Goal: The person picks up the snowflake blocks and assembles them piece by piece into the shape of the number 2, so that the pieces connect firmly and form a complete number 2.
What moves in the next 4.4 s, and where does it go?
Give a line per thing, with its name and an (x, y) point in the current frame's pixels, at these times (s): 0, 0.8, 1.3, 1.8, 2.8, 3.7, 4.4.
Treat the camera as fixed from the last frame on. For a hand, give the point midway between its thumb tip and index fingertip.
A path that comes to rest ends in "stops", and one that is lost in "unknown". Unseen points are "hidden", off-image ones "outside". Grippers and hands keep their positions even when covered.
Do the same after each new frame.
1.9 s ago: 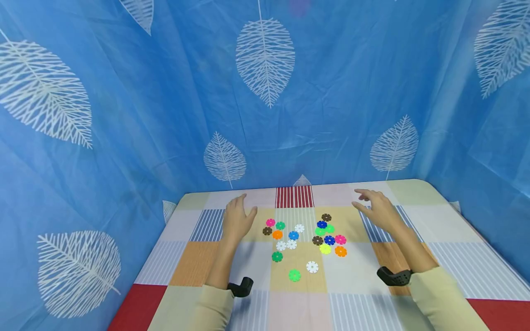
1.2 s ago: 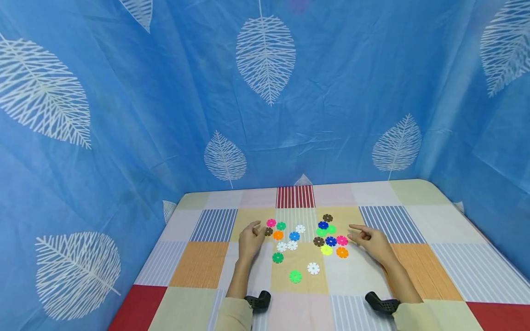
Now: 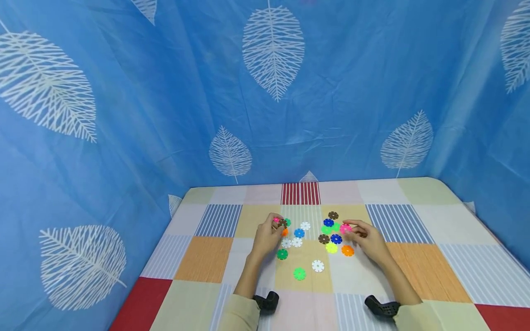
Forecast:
brown snowflake block: (280, 223) (310, 231) (312, 232) (311, 236) hidden hidden hidden
pink snowflake block: (346, 230) (321, 230) (321, 232) (319, 235) (303, 227) (312, 233) (310, 234)
yellow snowflake block: (331, 247) (331, 247) (331, 247) (331, 247) (333, 246) (322, 234) (320, 234)
left hand: (284, 223) (312, 231) (311, 234) (312, 237) (297, 235) (307, 242) (309, 231)
right hand: (347, 227) (323, 229) (323, 231) (321, 233) (335, 247) (324, 236) (323, 238)

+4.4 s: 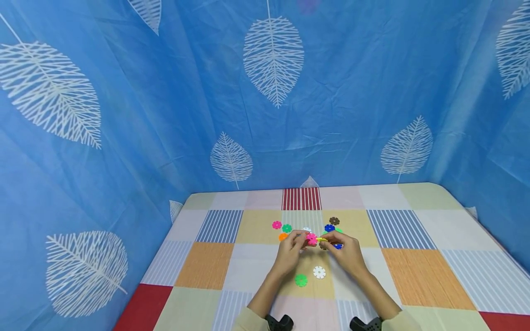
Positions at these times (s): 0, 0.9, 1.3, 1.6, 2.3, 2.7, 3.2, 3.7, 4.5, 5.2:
pink snowflake block: (311, 239) (309, 241) (290, 236) (292, 237) (294, 238) (296, 239) (296, 241) (296, 239) (281, 243) (284, 246)
yellow snowflake block: (321, 239) (316, 241) (297, 233) (299, 236) (301, 233) (303, 235) (303, 238) (303, 236) (285, 235) (286, 238)
white snowflake block: (306, 231) (306, 231) (306, 231) (306, 231) (310, 233) (311, 235) (311, 239) (310, 236) (289, 227) (290, 231)
left hand: (310, 236) (309, 237) (292, 230) (294, 233) (294, 234) (297, 235) (298, 236) (298, 234) (287, 232) (290, 233)
right hand: (324, 243) (319, 241) (312, 223) (308, 228) (313, 230) (314, 232) (314, 236) (312, 231) (300, 238) (302, 230)

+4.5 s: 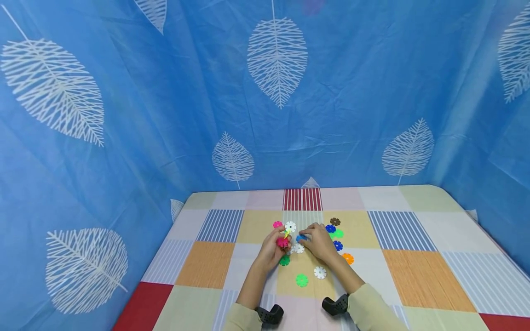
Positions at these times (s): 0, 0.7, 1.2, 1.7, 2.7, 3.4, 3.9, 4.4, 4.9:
yellow snowflake block: (287, 235) (287, 238) (290, 241) (281, 236) (275, 235) (288, 238) (288, 238) (294, 241) (280, 243)
white snowflake block: (291, 227) (292, 231) (295, 235) (285, 228) (278, 228) (292, 230) (294, 232) (297, 234) (283, 236)
light blue snowflake block: (301, 239) (300, 229) (303, 235) (292, 226) (286, 226) (300, 230) (302, 231) (304, 234) (288, 232)
green snowflake block: (288, 228) (288, 228) (288, 228) (291, 227) (296, 227) (310, 229) (310, 232) (312, 234) (295, 227)
right hand: (301, 238) (303, 231) (304, 237) (299, 227) (300, 223) (314, 227) (314, 229) (315, 231) (299, 223)

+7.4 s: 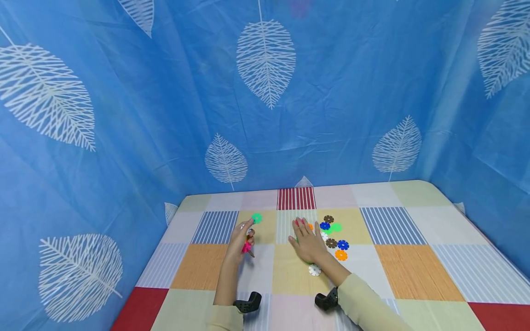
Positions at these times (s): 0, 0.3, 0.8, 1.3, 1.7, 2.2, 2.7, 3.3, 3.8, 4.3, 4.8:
brown snowflake block: (251, 254) (257, 255) (262, 258) (265, 258) (279, 263) (283, 270) (285, 273) (285, 276) (287, 272) stops
pink snowflake block: (248, 247) (254, 248) (259, 250) (262, 250) (274, 255) (278, 263) stops
yellow snowflake block: hidden hidden hidden (262, 243) (274, 247) (277, 255) stops
white snowflake block: hidden hidden hidden hidden (277, 238) (277, 245) stops
green snowflake block: (257, 218) (264, 220) (271, 223) (274, 225) (285, 227) (285, 232) (291, 235) (293, 238) (289, 234) stops
white snowflake block: (282, 247) (282, 247) (282, 247) (282, 247) (331, 231) (325, 228) (303, 236) (300, 239) (296, 232) stops
pink snowflake block: (299, 221) (318, 218) (323, 215) stops
orange snowflake block: (311, 227) (330, 223) stops
white snowflake block: (324, 235) (342, 234) (347, 237) (353, 239) stops
dark blue snowflake block: (325, 225) (340, 224) (360, 232) (364, 233) stops
dark blue snowflake block: (343, 245) (357, 247) (363, 248) stops
brown snowflake block: (331, 243) (346, 244) (348, 246) stops
lime green snowflake block: (336, 228) (347, 224) (353, 225) stops
left hand: (256, 223) (263, 225) (270, 228) (272, 229) (285, 232) (286, 236) (291, 236) (293, 239) (290, 237) stops
right hand: (293, 230) (311, 223) (325, 219) (357, 219) (338, 232) (328, 230) (305, 236) (303, 241) (314, 225) (338, 213) (328, 214)

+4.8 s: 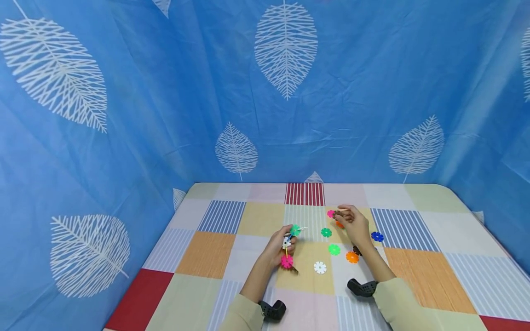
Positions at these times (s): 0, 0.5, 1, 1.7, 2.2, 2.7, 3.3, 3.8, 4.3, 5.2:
brown snowflake block: (294, 268) (295, 270) (294, 271) (293, 273) (294, 270) (303, 279) stops
pink snowflake block: (287, 262) (287, 262) (286, 263) (286, 265) (286, 263) (294, 274) stops
yellow snowflake block: (287, 252) (286, 252) (286, 254) (286, 256) (285, 254) (290, 265) stops
white snowflake block: (287, 242) (288, 244) (288, 245) (288, 246) (287, 244) (287, 255) stops
light blue snowflake block: (291, 235) (291, 237) (292, 237) (292, 240) (290, 237) (288, 247) stops
green snowflake block: (296, 230) (296, 231) (297, 233) (297, 234) (295, 232) (292, 240) stops
brown snowflake block: (338, 215) (313, 230) (313, 232) (312, 234) (310, 230) (304, 230) (300, 229) stops
pink snowflake block: (331, 213) (331, 213) (331, 213) (331, 213) (331, 213) (331, 213) (331, 213) (333, 214) (317, 222) (310, 229)
right hand: (339, 213) (317, 228) (315, 230) (314, 231) (313, 227) (311, 229) (335, 207) (335, 214) (321, 221) (314, 231)

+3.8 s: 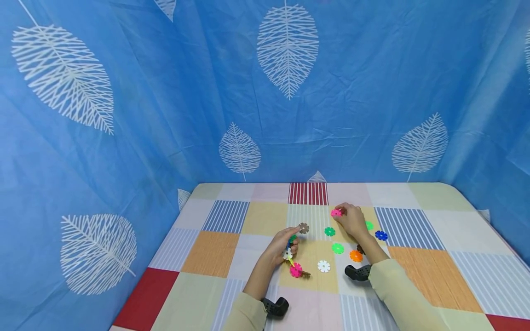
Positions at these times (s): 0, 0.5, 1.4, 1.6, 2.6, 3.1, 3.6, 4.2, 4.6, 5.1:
brown snowflake block: (306, 275) (306, 273) (306, 274) (306, 274) (303, 279) (300, 257) (284, 252) (290, 255) (307, 273) (308, 277)
pink snowflake block: (296, 270) (297, 268) (297, 269) (296, 269) (294, 273) (293, 249) (282, 241) (285, 246) (298, 269) (298, 276)
yellow snowflake block: (291, 262) (292, 261) (292, 262) (292, 262) (290, 265) (292, 241) (283, 233) (285, 239) (292, 263) (292, 269)
white snowflake block: (288, 255) (289, 253) (288, 253) (288, 254) (287, 257) (294, 233) (284, 223) (286, 231) (286, 255) (285, 262)
light blue snowflake block: (290, 246) (289, 244) (290, 244) (291, 245) (295, 232) (297, 226) (291, 220) (292, 226) (287, 247) (285, 253)
green snowflake block: (293, 239) (292, 237) (293, 238) (293, 238) (293, 241) (303, 220) (299, 217) (298, 220) (290, 239) (286, 246)
brown snowflake block: (303, 228) (302, 226) (303, 226) (303, 227) (305, 232) (318, 220) (314, 222) (313, 220) (299, 228) hidden
pink snowflake block: (336, 213) (320, 221) (313, 227) (314, 228) (312, 233) (325, 224) (318, 230) (319, 224) (308, 227) (302, 231)
left hand: (302, 231) (301, 230) (301, 230) (302, 231) (303, 233) (299, 225) (294, 221) (290, 223) (303, 229) (302, 231)
right hand: (338, 213) (324, 219) (317, 230) (317, 231) (316, 236) (326, 229) (320, 226) (322, 226) (312, 229) (331, 227)

